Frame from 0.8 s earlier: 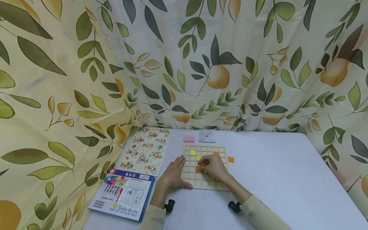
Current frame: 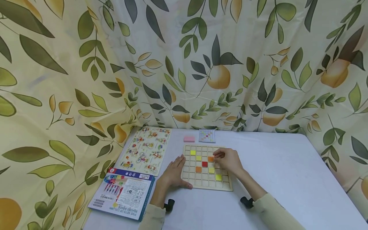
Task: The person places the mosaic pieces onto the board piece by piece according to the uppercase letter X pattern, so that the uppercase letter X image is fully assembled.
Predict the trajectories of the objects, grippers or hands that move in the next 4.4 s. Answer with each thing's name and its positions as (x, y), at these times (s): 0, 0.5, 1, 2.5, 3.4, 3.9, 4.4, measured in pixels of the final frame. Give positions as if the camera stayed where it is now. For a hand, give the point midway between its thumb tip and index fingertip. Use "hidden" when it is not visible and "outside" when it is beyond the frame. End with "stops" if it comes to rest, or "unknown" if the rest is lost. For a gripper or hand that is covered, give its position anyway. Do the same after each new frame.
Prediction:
orange square mosaic tile: (231, 159) (230, 158) (230, 159) (210, 160) (194, 172) (191, 175) (192, 176)
right hand: (220, 157) (235, 157) (238, 155) (217, 157) (201, 168) (199, 171) (200, 171)

